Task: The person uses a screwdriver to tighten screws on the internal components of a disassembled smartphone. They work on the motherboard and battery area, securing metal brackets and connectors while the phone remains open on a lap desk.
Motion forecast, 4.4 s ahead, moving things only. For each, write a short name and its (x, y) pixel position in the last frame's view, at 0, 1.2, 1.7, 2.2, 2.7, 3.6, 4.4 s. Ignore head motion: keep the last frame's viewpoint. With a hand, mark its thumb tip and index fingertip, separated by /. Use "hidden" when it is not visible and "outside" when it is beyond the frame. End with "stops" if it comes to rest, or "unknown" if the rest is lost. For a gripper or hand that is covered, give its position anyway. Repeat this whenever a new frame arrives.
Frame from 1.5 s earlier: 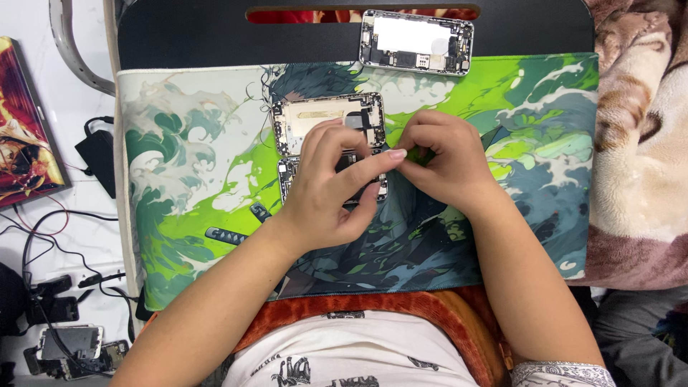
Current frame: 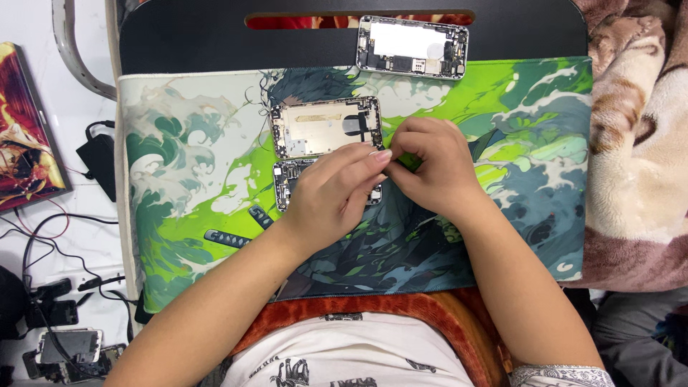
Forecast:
left hand: (382, 176)/(385, 154) (378, 175)/(376, 153) (378, 175)/(373, 150) (375, 172)/(371, 141) stops

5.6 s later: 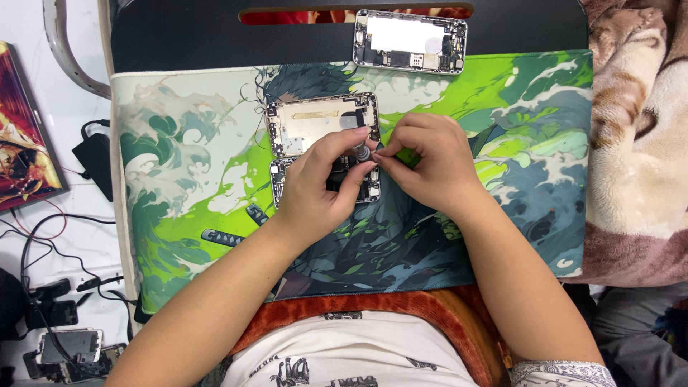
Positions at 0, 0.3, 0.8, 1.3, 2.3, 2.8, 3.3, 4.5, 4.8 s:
silver precision screwdriver: (363, 154) (364, 153) (364, 154) (352, 147) (358, 150) (348, 148) (351, 150) stops
left hand: (369, 165)/(362, 132) (372, 164)/(362, 130) (370, 165)/(361, 130) (361, 160)/(348, 122) (367, 164)/(357, 126) (358, 160)/(342, 123) (360, 162)/(342, 128) stops
right hand: (380, 161)/(394, 155) (382, 161)/(394, 155) (381, 160)/(395, 154) (382, 159)/(385, 151) (381, 161)/(386, 152) (381, 166)/(382, 156) (376, 172)/(382, 165) (374, 169)/(378, 163) (373, 170)/(375, 164)

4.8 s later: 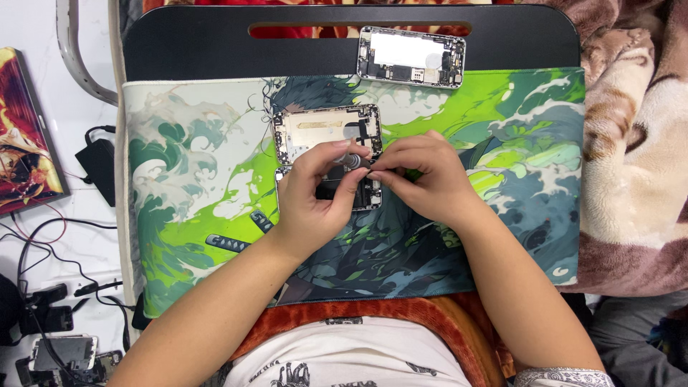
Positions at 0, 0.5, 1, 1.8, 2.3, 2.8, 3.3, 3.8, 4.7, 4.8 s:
silver precision screwdriver: (353, 162) (352, 176) (365, 173) (372, 186) (376, 194) (372, 182) (358, 168) (355, 181) (373, 205) (372, 204)
left hand: (362, 171)/(343, 141) (362, 185)/(345, 154) (376, 186)/(364, 151) (373, 209)/(400, 194) (362, 218)/(404, 198) (373, 193)/(377, 167) (366, 181)/(351, 147) (364, 194)/(352, 159) (355, 236)/(401, 215) (348, 239)/(391, 212)
right hand: (374, 178)/(377, 173) (385, 164)/(394, 158) (380, 170)/(395, 166) (388, 177)/(396, 163) (379, 174)/(396, 166) (388, 170)/(388, 161) (381, 189)/(382, 179) (383, 177)/(390, 169) stops

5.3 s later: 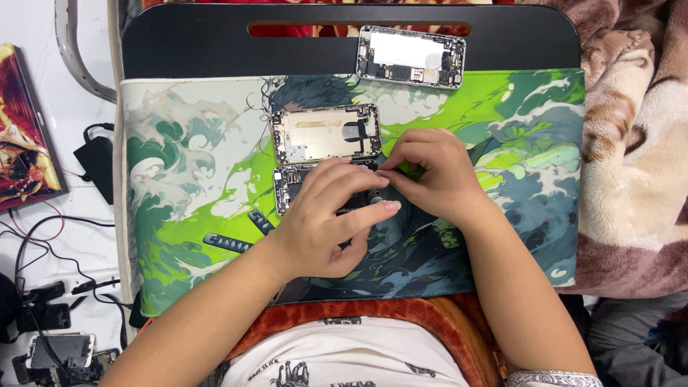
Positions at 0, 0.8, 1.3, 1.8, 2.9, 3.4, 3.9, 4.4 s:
silver precision screwdriver: (373, 198) (372, 191) (346, 167) (353, 187) (369, 206) (369, 202) (369, 199) (371, 205)
left hand: (357, 227)/(394, 208) (373, 198)/(376, 176) (357, 185)/(335, 144) (362, 202)/(352, 167) (350, 233)/(394, 214) (366, 209)/(376, 193) (369, 207)/(372, 183) (371, 221)/(386, 206)
right hand: (382, 176)/(389, 169) (382, 174)/(392, 167) (376, 194)/(378, 184) (385, 167)/(384, 163) (376, 178)/(386, 171) (381, 177)/(383, 171) (383, 187)/(384, 177) (377, 188)/(384, 180)

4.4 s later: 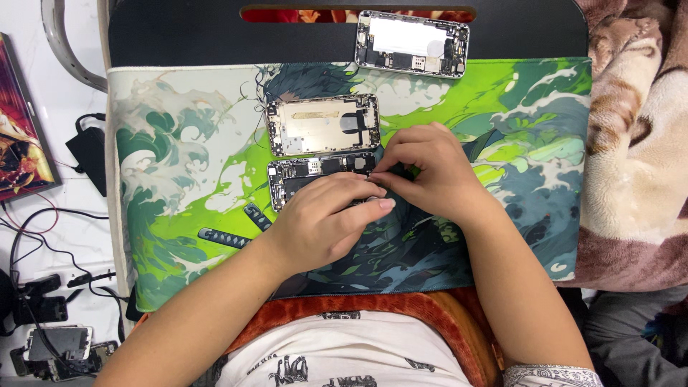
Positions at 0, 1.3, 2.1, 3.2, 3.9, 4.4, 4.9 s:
silver precision screwdriver: (371, 200) (343, 170) (340, 164) (353, 167) hidden hidden hidden
left hand: (370, 216)/(386, 202) (355, 184)/(335, 150) (353, 179)/(332, 143) (360, 182)/(355, 148) (350, 204)/(384, 184) (368, 194)/(379, 170) (368, 191)/(376, 171)
right hand: (377, 182)/(384, 173) (376, 190)/(381, 180) (381, 168)/(387, 163) (379, 172)/(391, 165) (381, 170)/(391, 163) stops

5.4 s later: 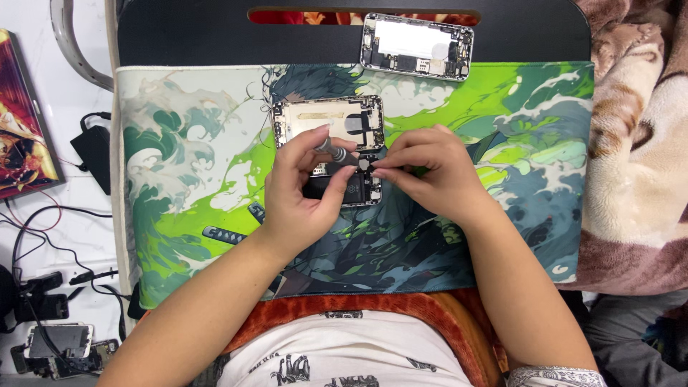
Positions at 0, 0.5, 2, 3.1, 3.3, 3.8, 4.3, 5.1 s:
silver precision screwdriver: (341, 155) (337, 169) hidden hidden hidden (344, 158) (280, 119) (245, 85)
left hand: (350, 170)/(326, 130) (352, 183)/(328, 148) (353, 226)/(399, 207) (365, 213)/(390, 194) (370, 210)/(384, 190) (355, 175)/(334, 134) (298, 132)/(244, 102) (262, 90)/(196, 47)
right hand: (378, 177)/(381, 170) (379, 175)/(385, 168) (378, 177)/(393, 170) (380, 175)/(390, 170) (380, 177)/(389, 172) (378, 186)/(380, 175) (376, 158)/(389, 153) (331, 126)/(340, 122)

